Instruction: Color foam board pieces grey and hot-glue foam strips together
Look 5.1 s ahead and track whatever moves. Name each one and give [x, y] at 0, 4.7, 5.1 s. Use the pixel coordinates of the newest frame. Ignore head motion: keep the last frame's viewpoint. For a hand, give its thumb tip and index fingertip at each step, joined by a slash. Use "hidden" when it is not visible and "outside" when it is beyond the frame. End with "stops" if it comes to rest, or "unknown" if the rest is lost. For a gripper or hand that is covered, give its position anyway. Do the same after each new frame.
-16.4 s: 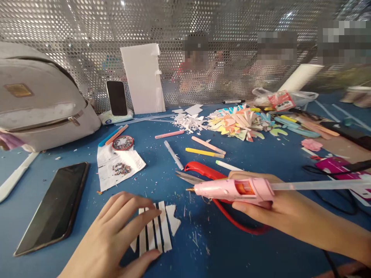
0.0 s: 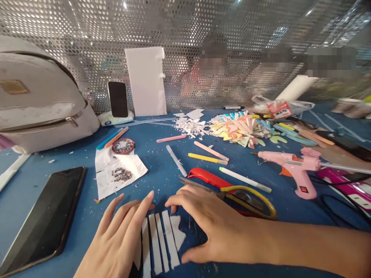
left hand: [167, 272]/[152, 196] outside/[142, 212] outside/[160, 205]

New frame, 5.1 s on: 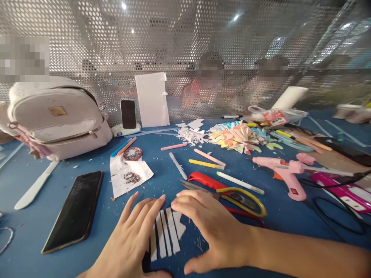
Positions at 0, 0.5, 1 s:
left hand: [175, 277]/[164, 199] [171, 260]/[161, 195] [169, 249]/[160, 192]
right hand: [184, 271]/[172, 208] [183, 252]/[173, 207] [181, 247]/[171, 205]

